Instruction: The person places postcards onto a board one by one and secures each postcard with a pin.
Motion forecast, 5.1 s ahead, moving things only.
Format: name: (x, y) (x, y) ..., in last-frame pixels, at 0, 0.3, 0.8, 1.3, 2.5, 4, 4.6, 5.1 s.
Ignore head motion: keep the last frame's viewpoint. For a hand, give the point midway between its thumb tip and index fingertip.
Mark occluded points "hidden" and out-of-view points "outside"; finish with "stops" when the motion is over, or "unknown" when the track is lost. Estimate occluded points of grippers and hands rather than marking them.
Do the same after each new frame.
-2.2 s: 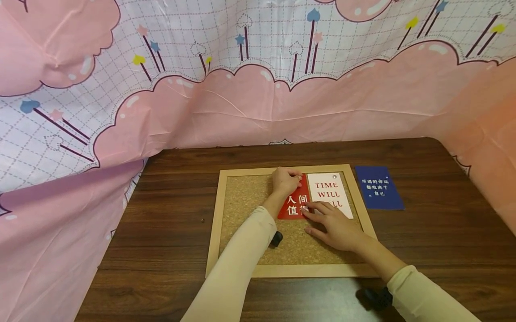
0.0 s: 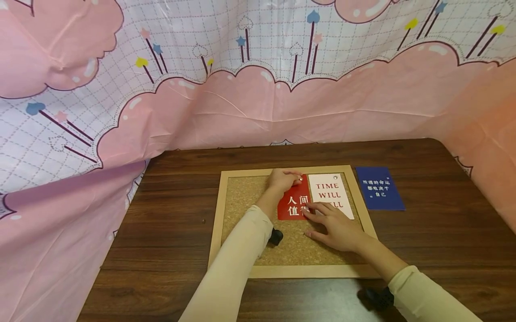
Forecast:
left hand: (303, 175) (302, 171) (305, 159) (314, 147) (287, 130) (211, 193) (216, 218) (225, 237)
right hand: (306, 220) (306, 221) (306, 221) (306, 220) (313, 209) (374, 167) (379, 180) (376, 185)

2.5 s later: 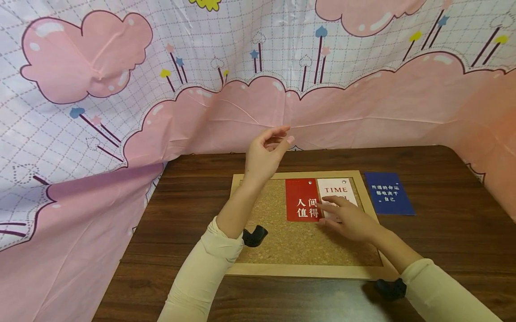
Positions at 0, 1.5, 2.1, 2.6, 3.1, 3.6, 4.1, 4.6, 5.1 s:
left hand: (295, 134) (224, 192) (228, 217) (236, 235) (240, 249) stops
right hand: (321, 211) (382, 172) (387, 185) (384, 190) (388, 193) (389, 194) (391, 194) (392, 193) (396, 188)

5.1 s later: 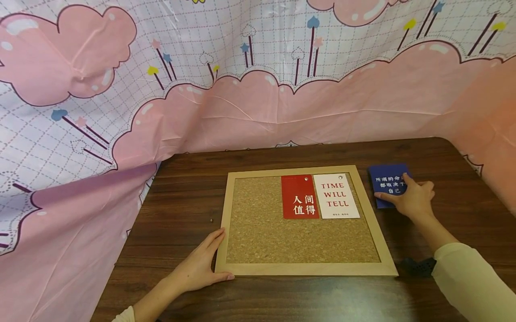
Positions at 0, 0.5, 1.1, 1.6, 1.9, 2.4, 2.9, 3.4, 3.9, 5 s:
blue postcard with white text: (392, 185) (391, 174) (364, 151) (334, 144) (316, 148) (294, 163) (275, 177) (268, 190) (265, 195) (263, 197)
right hand: (392, 182) (401, 168) (382, 146) (352, 143) (331, 147) (306, 160) (289, 176) (282, 188) (279, 194) (270, 195)

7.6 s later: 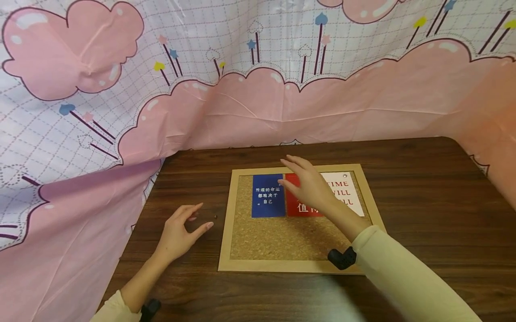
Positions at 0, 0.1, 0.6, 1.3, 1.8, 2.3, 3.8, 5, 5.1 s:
small silver pin: (215, 216) (215, 216) (215, 216) (215, 216) (215, 216) (215, 216) (216, 214) (219, 200) (221, 196)
left hand: (212, 214) (209, 212) (203, 212) (209, 214) (212, 215) (218, 213) (221, 214) (223, 198) (225, 194)
right hand: (283, 172) (283, 178) (278, 201) (279, 212) stops

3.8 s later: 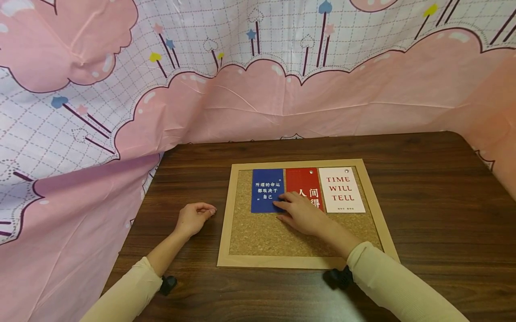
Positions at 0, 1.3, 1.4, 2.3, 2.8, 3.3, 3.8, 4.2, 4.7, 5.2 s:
small silver pin: (214, 210) (218, 196) (220, 192) (243, 173) (263, 166) (275, 165) (277, 169) stops
left hand: (220, 209) (222, 194) (224, 190) (247, 171) (266, 164) (279, 163) (282, 167) (283, 170) stops

